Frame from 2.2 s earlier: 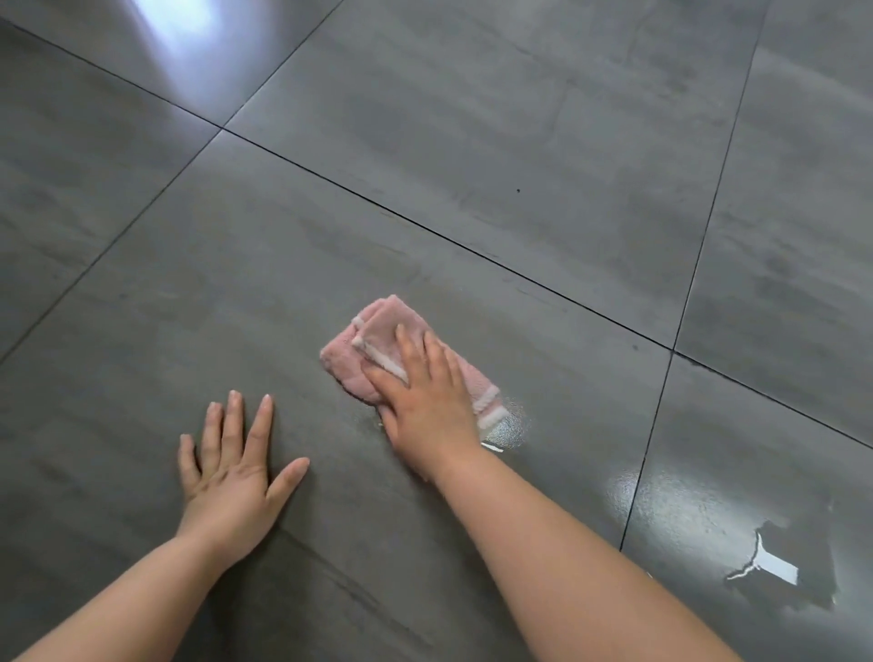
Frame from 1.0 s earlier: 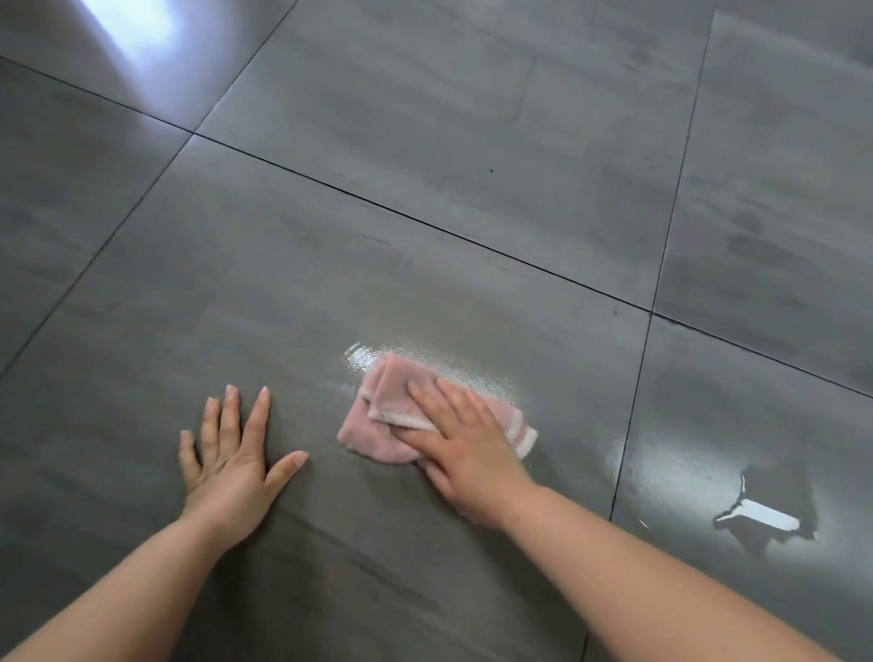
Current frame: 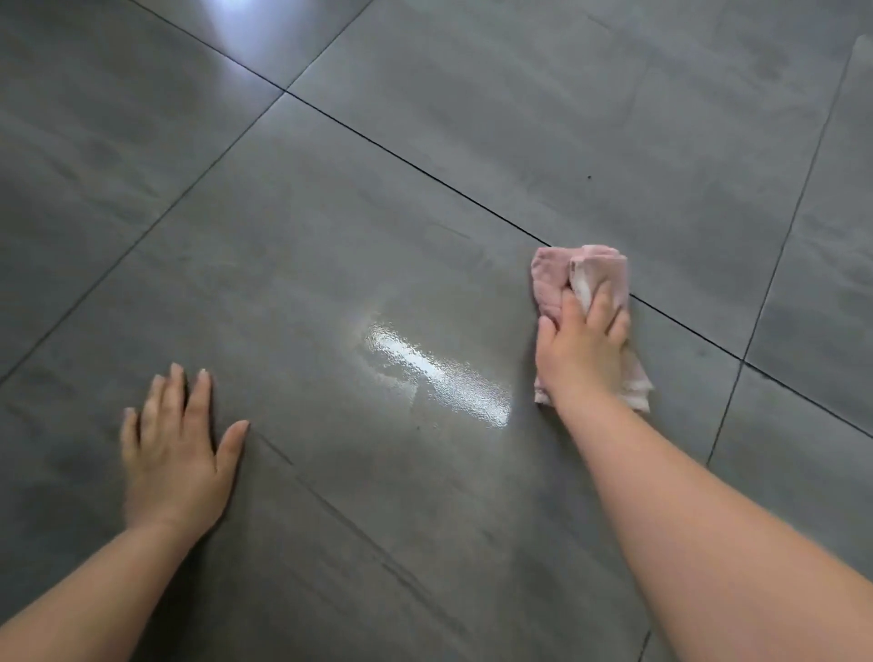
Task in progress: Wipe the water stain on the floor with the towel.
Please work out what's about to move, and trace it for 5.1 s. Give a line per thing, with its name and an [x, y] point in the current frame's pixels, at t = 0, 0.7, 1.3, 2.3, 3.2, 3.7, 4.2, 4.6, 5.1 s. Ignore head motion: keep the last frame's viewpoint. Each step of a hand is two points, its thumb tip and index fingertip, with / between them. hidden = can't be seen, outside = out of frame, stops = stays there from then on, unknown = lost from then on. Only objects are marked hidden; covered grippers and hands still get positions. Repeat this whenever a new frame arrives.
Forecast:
pink towel: [587, 317] [544, 257] [640, 409] outside [837, 601] [806, 439] outside outside outside
left hand: [246, 416]/[199, 380] [230, 391]/[205, 384] [248, 407]/[203, 362] [731, 537]/[722, 464] [806, 632]/[678, 457] [689, 538]/[621, 491] [701, 535]/[660, 452] [699, 527]/[683, 450] outside/[829, 540]
right hand: [549, 312]/[571, 280] [505, 265]/[523, 228] [591, 423]/[603, 380] outside outside/[786, 579] [786, 448]/[790, 394] [830, 502]/[848, 451] outside outside

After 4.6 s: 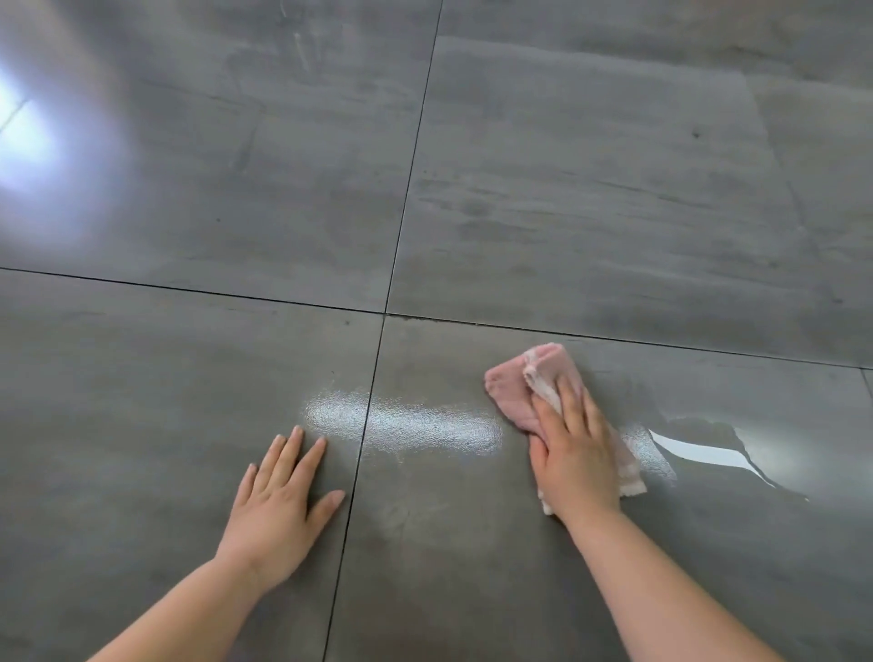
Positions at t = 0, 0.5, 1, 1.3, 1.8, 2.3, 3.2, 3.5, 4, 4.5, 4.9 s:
pink towel: [559, 420] [686, 515] [816, 521] [661, 393] [863, 454] [620, 403] [763, 490] [443, 481] [612, 433] [377, 380] [53, 479]
left hand: [340, 469]/[316, 409] [500, 522]/[470, 425] [539, 481]/[484, 381] [510, 453]/[478, 429] [507, 448]/[474, 416] [510, 453]/[477, 425] [351, 497]/[303, 435] [291, 493]/[260, 441] [242, 531]/[226, 438] [2, 529]/outside outside
right hand: [533, 441]/[528, 405] [712, 511]/[728, 465] [774, 530]/[782, 494] [616, 404]/[627, 384] [830, 438]/[856, 420] [615, 443]/[601, 409] [719, 486]/[742, 461] [412, 561]/[415, 493] [566, 436]/[599, 399] [365, 413]/[360, 370] [53, 555]/[51, 503]

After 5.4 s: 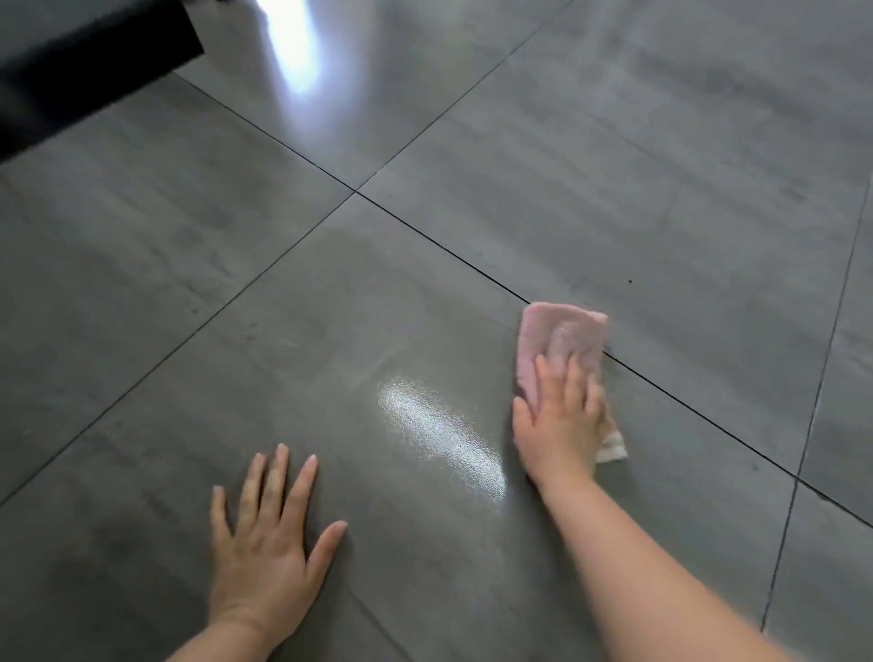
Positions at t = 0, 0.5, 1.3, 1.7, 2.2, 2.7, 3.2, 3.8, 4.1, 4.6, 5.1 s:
pink towel: [563, 375] [598, 375] [660, 508] [645, 553] [521, 587] [727, 578] [711, 602] hidden hidden hidden hidden
left hand: [335, 492]/[314, 466] [333, 501]/[307, 430] [343, 519]/[309, 442] [353, 538]/[327, 459] [442, 565]/[418, 474] [475, 594]/[409, 470] [475, 601]/[467, 529] unknown
right hand: [519, 388]/[536, 349] [566, 399]/[576, 364] [602, 522]/[632, 481] [634, 629]/[623, 556] outside/[498, 599] [661, 619]/[676, 538] [746, 635]/[678, 589] unknown

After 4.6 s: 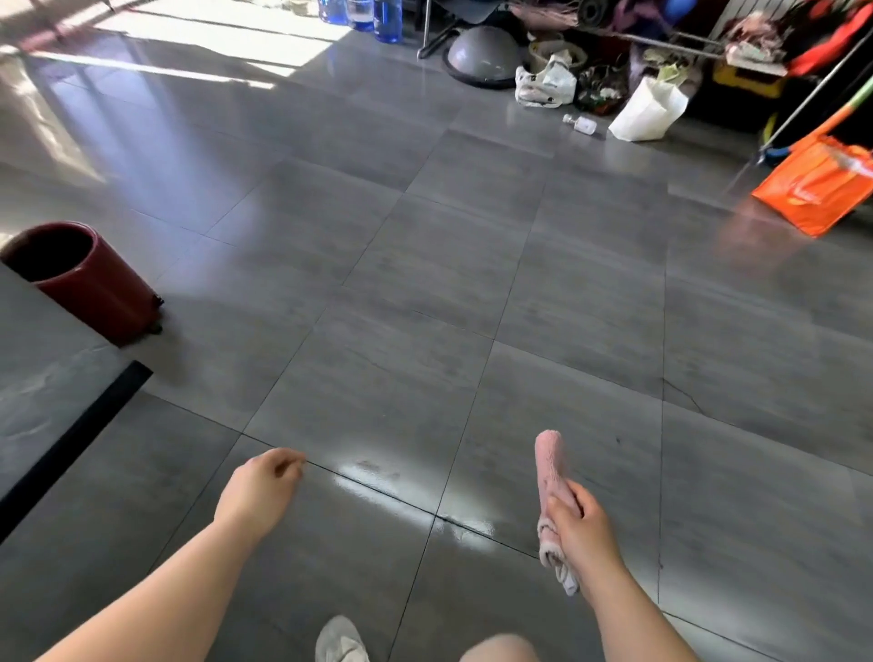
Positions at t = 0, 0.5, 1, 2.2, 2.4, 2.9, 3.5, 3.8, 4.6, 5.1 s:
pink towel: [555, 505] [532, 300] [452, 304] [424, 314] [376, 339] [376, 402] [443, 316] [409, 358] [378, 367] [391, 311]
left hand: [294, 460]/[306, 454] [354, 305]/[355, 306] [357, 342]/[354, 340] [353, 359]/[335, 355] [350, 364]/[337, 356] [338, 388]/[325, 382] [361, 385]/[345, 377] [362, 383]/[346, 376] [357, 371]/[337, 368] [344, 379]/[333, 379]
right hand: [552, 506]/[540, 487] [530, 298]/[523, 296] [452, 309]/[446, 308] [422, 320]/[421, 315] [383, 344]/[369, 344] [398, 408]/[387, 415] [444, 324]/[437, 317] [415, 375]/[405, 366] [391, 380]/[378, 374] [388, 324]/[387, 317]

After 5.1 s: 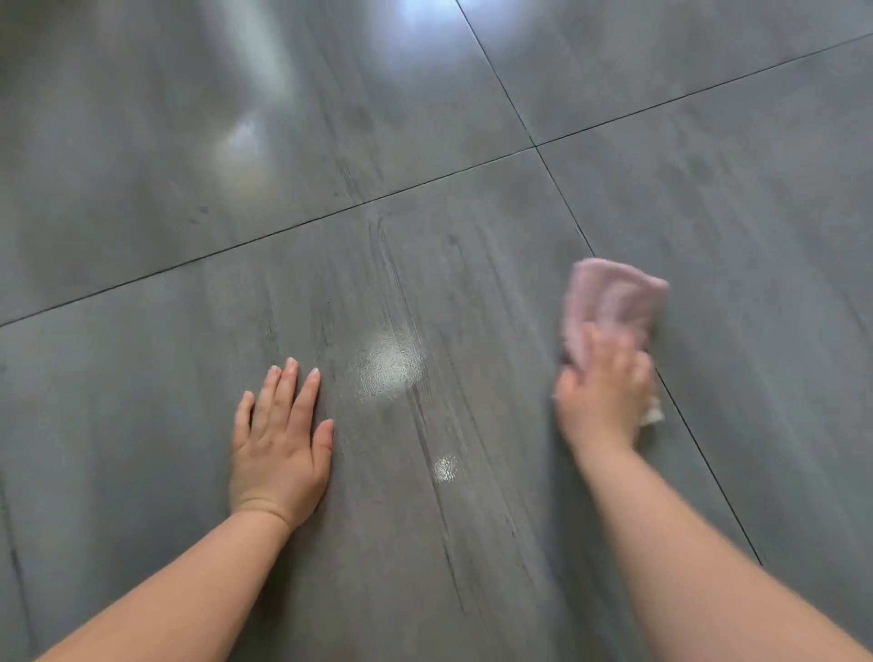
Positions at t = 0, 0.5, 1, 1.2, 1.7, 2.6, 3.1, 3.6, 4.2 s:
pink towel: [610, 334] [679, 452] [495, 583] [704, 500] [575, 441] [700, 404] [670, 471] [456, 498] hidden
left hand: [324, 422]/[312, 384] [340, 430]/[313, 367] [410, 446]/[391, 384] [415, 449]/[392, 384] [361, 426]/[343, 381] [330, 420]/[303, 368] [326, 404]/[308, 351] [327, 410]/[306, 358] unknown
right hand: [569, 367]/[580, 332] [662, 502]/[657, 451] outside/[475, 596] [676, 552]/[671, 496] [566, 489]/[566, 451] [663, 416]/[677, 391] [649, 521]/[653, 472] [462, 555]/[446, 515] unknown

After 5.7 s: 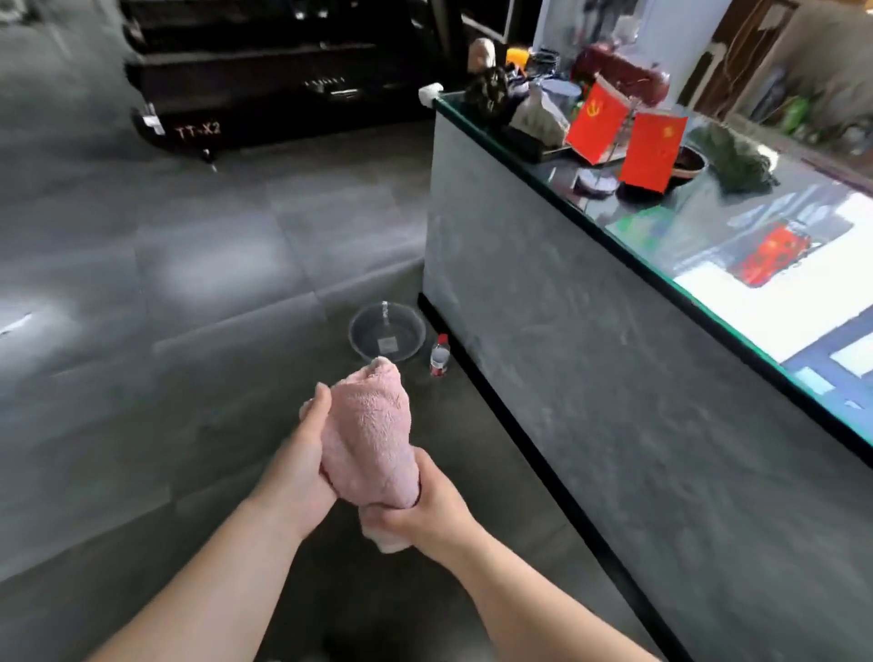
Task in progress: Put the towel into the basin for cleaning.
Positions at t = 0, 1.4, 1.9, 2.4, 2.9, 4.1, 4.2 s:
pink towel: [368, 448] [382, 328] [384, 316] [371, 310] [389, 327] [377, 298] [373, 294]
left hand: [327, 379]/[374, 381] [375, 323]/[383, 320] [384, 314]/[387, 318] [390, 294]/[383, 309] [381, 327]/[391, 326] [386, 292]/[384, 290] [383, 283]/[381, 285]
right hand: [365, 513]/[377, 462] [385, 329]/[391, 327] [377, 301]/[375, 313] [388, 305]/[392, 301] [394, 329]/[397, 323] [377, 298]/[378, 301] [377, 294]/[381, 290]

